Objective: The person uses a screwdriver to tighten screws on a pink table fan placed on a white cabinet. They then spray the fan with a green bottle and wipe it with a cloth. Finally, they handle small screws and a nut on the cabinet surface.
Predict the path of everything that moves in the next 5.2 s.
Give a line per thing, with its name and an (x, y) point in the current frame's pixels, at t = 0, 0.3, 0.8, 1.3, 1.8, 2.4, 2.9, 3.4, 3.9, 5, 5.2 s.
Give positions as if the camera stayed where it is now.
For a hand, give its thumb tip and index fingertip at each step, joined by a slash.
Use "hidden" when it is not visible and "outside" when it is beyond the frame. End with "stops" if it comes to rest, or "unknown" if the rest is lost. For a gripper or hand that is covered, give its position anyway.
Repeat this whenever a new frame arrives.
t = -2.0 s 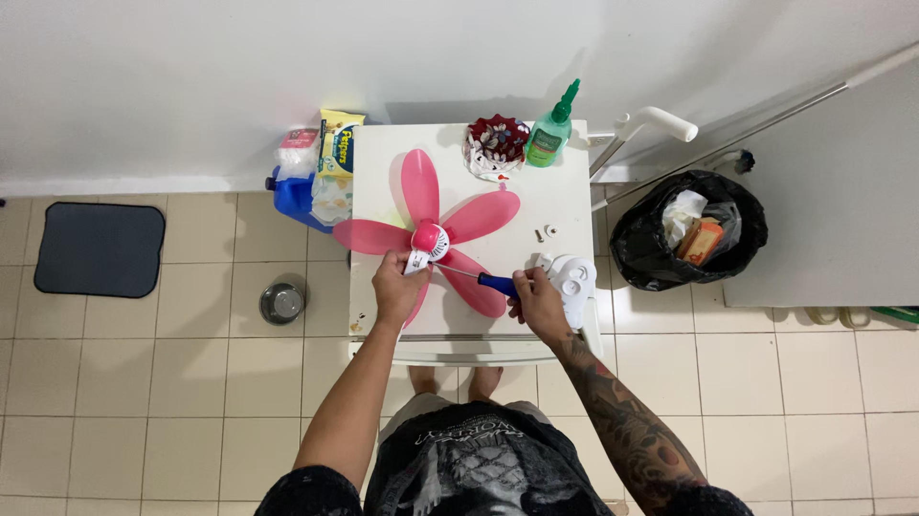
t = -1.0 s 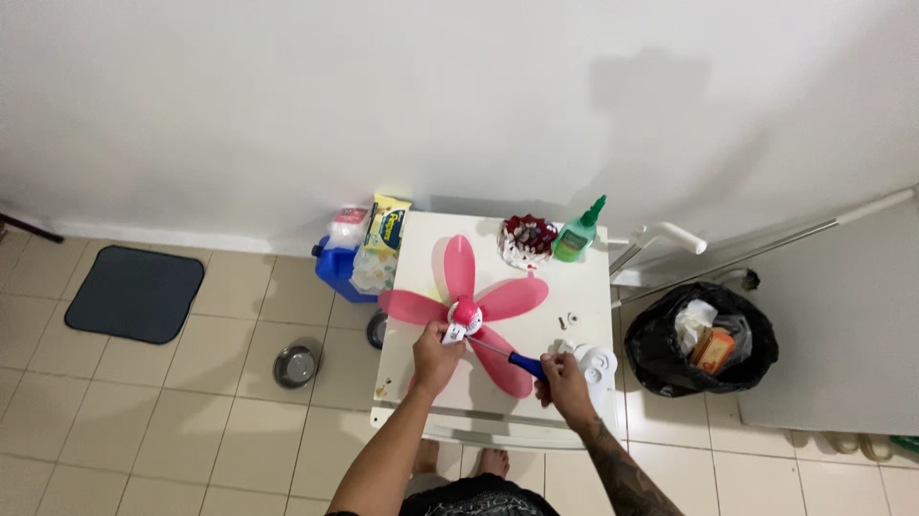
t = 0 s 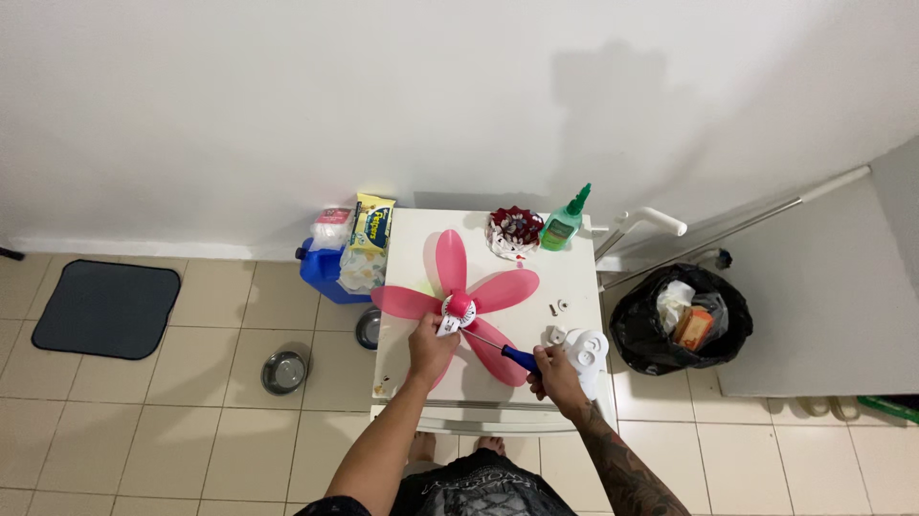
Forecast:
blue-handled screwdriver: (510, 353) (509, 353) (506, 357) (507, 355) (505, 351) (504, 351) (503, 349) (502, 348) (503, 347) (487, 341) (484, 343)
left hand: (457, 332)/(446, 324) (459, 333)/(447, 322) (458, 333)/(448, 323) (458, 334)/(446, 323) (457, 331)/(445, 324) (456, 331)/(445, 322) (455, 331)/(442, 322) (455, 329)/(443, 322) (455, 331)/(442, 322) (440, 322)/(431, 312) (436, 324)/(427, 312)
right hand: (538, 353)/(538, 360) (538, 355)/(541, 359) (524, 364)/(529, 360) (536, 358)/(536, 364) (525, 358)/(533, 349) (527, 350)/(531, 352) (529, 355)/(534, 355) (522, 357)/(531, 347) (536, 347)/(536, 352) (511, 348)/(512, 362) (500, 350)/(503, 357)

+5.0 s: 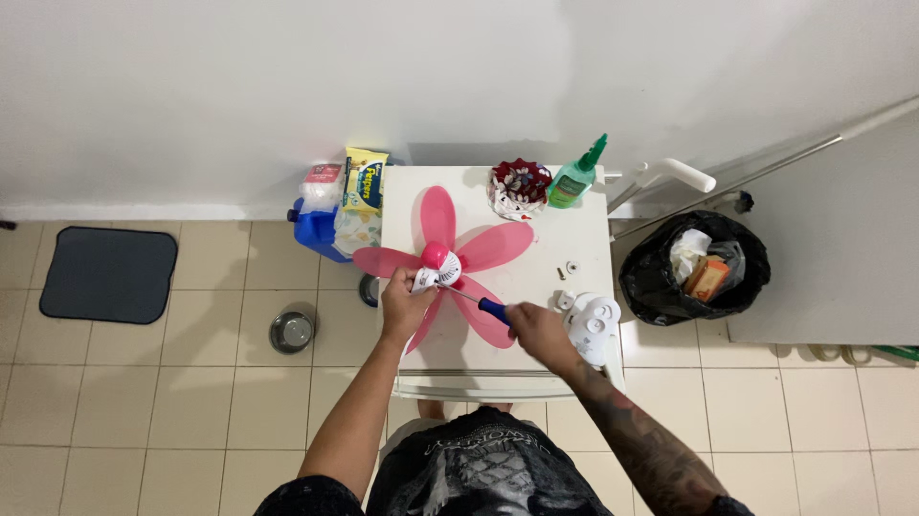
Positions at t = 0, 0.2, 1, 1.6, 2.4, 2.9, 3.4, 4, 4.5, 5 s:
pink-bladed table fan: (439, 265) (438, 266) (441, 263) (444, 258) (452, 250) (453, 249) (450, 246) (451, 250) stops
left hand: (435, 285)/(425, 274) (432, 287)/(421, 275) (432, 280)/(421, 268) (433, 276)/(422, 266) (442, 267)/(430, 257) (444, 266)/(433, 256) (442, 265)/(430, 253) (443, 270)/(432, 258) stops
right hand: (511, 311)/(511, 323) (499, 314)/(502, 320) (493, 309)/(495, 306) (494, 317)/(494, 313) (497, 304)/(503, 317) (504, 287)/(493, 304) (504, 313)/(506, 307) (508, 299)/(514, 299) (511, 292)/(506, 308) (503, 317)/(513, 304)

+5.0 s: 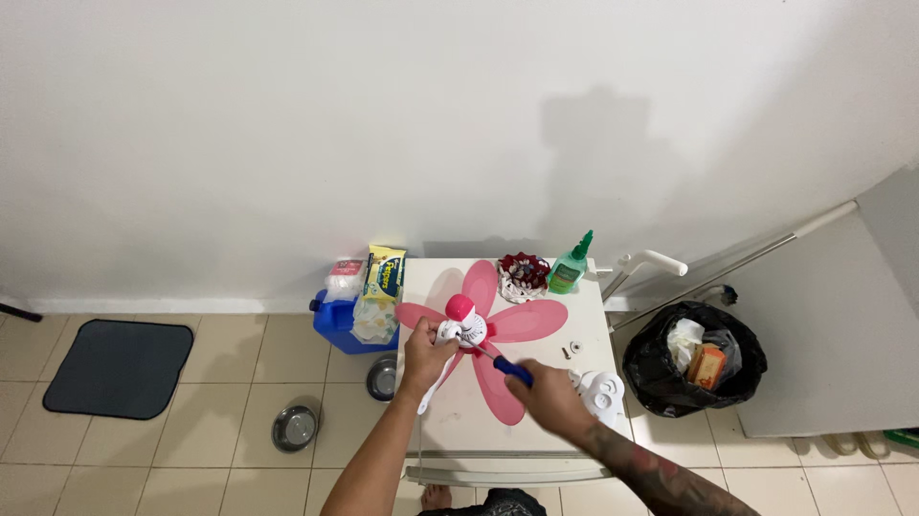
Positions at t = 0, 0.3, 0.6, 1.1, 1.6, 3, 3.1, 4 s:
pink-bladed table fan: (465, 322) (464, 323) (464, 321) (466, 322) (462, 323) (462, 322) (463, 321) (438, 314)
blue-handled screwdriver: (501, 364) (504, 363) (503, 361) (503, 369) (500, 367) (502, 366) (498, 370) (543, 365)
left hand: (456, 341)/(446, 329) (456, 342)/(445, 332) (457, 338)/(445, 328) (457, 340)/(447, 329) (454, 338)/(443, 328) (454, 337)/(443, 328) (453, 340)/(442, 328) (433, 332)/(420, 324)
right hand: (510, 379)/(518, 369) (514, 381)/(522, 366) (516, 368)/(515, 385) (514, 379)/(510, 388) (510, 383)/(514, 375) (508, 382)/(516, 365) (510, 380)/(513, 398) (557, 374)/(548, 362)

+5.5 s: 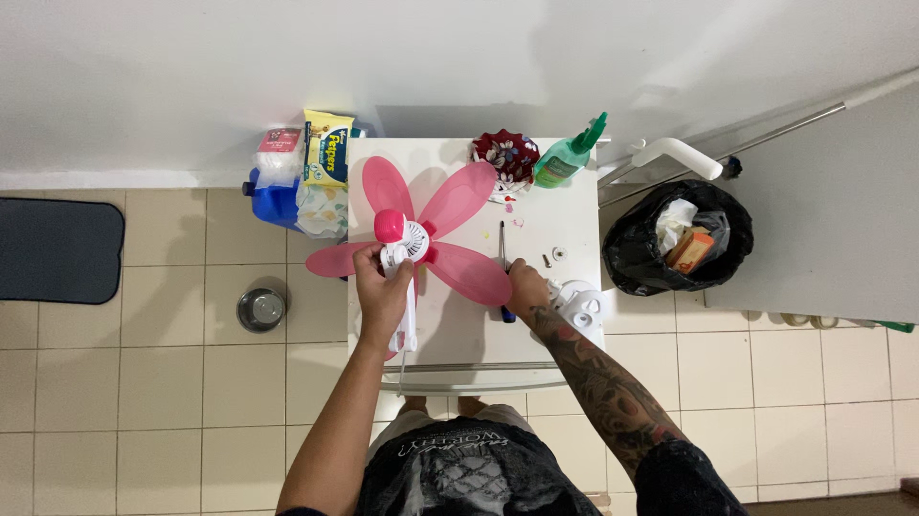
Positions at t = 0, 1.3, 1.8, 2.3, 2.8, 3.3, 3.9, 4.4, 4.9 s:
pink-bladed table fan: (405, 241) (403, 246) (396, 240) (403, 245) (407, 249) (391, 248) (390, 258) (363, 233) (367, 235)
blue-handled screwdriver: (504, 275) (490, 296) stops
green spray bottle: (566, 156) (566, 156) (591, 168) (417, 381) (422, 356) (425, 344) (455, 347) (454, 321) (468, 327)
left hand: (408, 261)/(383, 246) (404, 267)/(383, 261) (387, 263)/(373, 254) (384, 276)/(388, 255) (385, 274)/(382, 251) (390, 268)/(387, 255) (373, 264)/(395, 254) (407, 274)/(394, 248) (408, 280)/(396, 256)
right hand: (500, 279)/(518, 272) (549, 178)/(617, 156) (596, 152)/(622, 124) (372, 341)/(397, 327) (385, 318)/(405, 304) (390, 311)/(406, 293) (418, 322)/(421, 289) (420, 313)/(432, 282) (423, 308)/(436, 288)

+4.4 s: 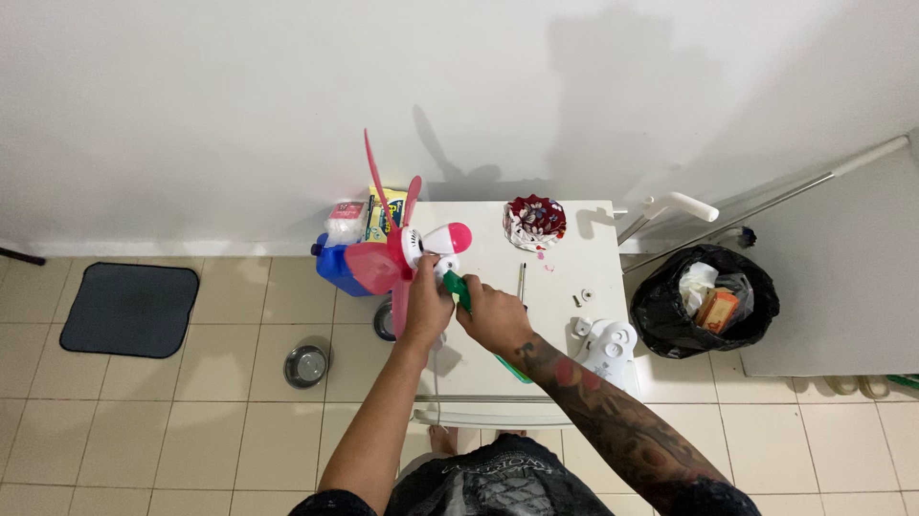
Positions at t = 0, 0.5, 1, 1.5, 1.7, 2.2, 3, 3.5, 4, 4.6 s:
pink-bladed table fan: (415, 245) (419, 245) (419, 246) (423, 245) (424, 245) (431, 250) (440, 269) (441, 272) (443, 272) (428, 284)
green spray bottle: (485, 328) (497, 336) (499, 338) (499, 336) (500, 336) (499, 347) (515, 356) (528, 349) (542, 337) (568, 337)
left hand: (448, 280)/(439, 257) (449, 285)/(440, 262) (451, 288)/(445, 265) (451, 286)/(445, 262) (452, 284)/(446, 260) (441, 269)/(440, 256) (443, 276)/(442, 274) (449, 284)/(442, 279) (439, 267)/(418, 264) (506, 239)/(486, 227)
right hand: (461, 305)/(470, 281) (462, 303)/(473, 287) (463, 301)/(477, 290) (464, 301)/(476, 284) (465, 301)/(477, 284) (468, 302)/(478, 294) (494, 316)/(499, 306) (512, 313)/(515, 302) (533, 300)/(535, 292) (567, 291)/(567, 283)

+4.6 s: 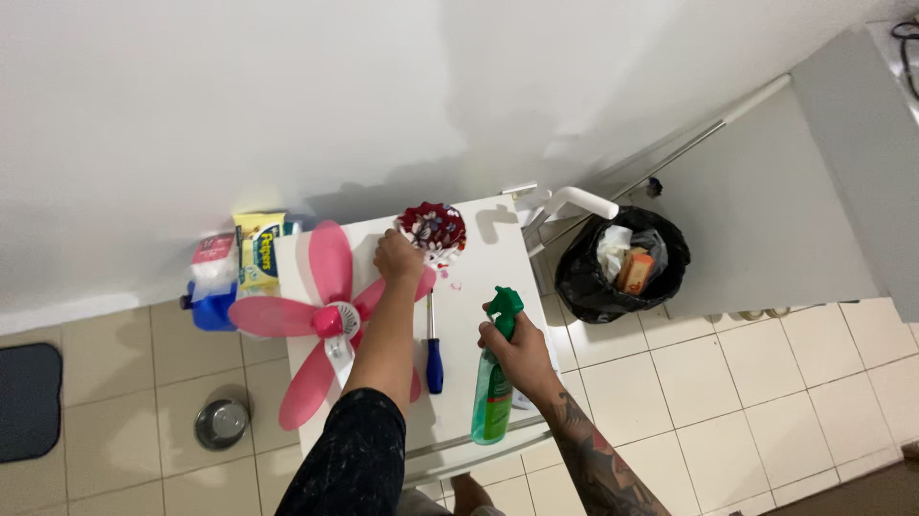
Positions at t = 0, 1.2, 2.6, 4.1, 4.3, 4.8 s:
green spray bottle: (495, 374) (500, 269) (493, 241) stops
red and white floral cloth: (432, 234) (419, 297) (269, 395) (348, 405) (373, 389) (361, 358)
left hand: (420, 246)/(394, 238) (404, 306)/(401, 286) (250, 400)/(255, 381) (328, 402)/(335, 382) (346, 376)/(359, 363) (346, 357)/(343, 342)
right hand: (485, 326)/(486, 310) (497, 240)/(516, 220) (350, 378)/(366, 344) (371, 370)/(376, 344) (372, 385)/(371, 370) (371, 377)/(363, 356)

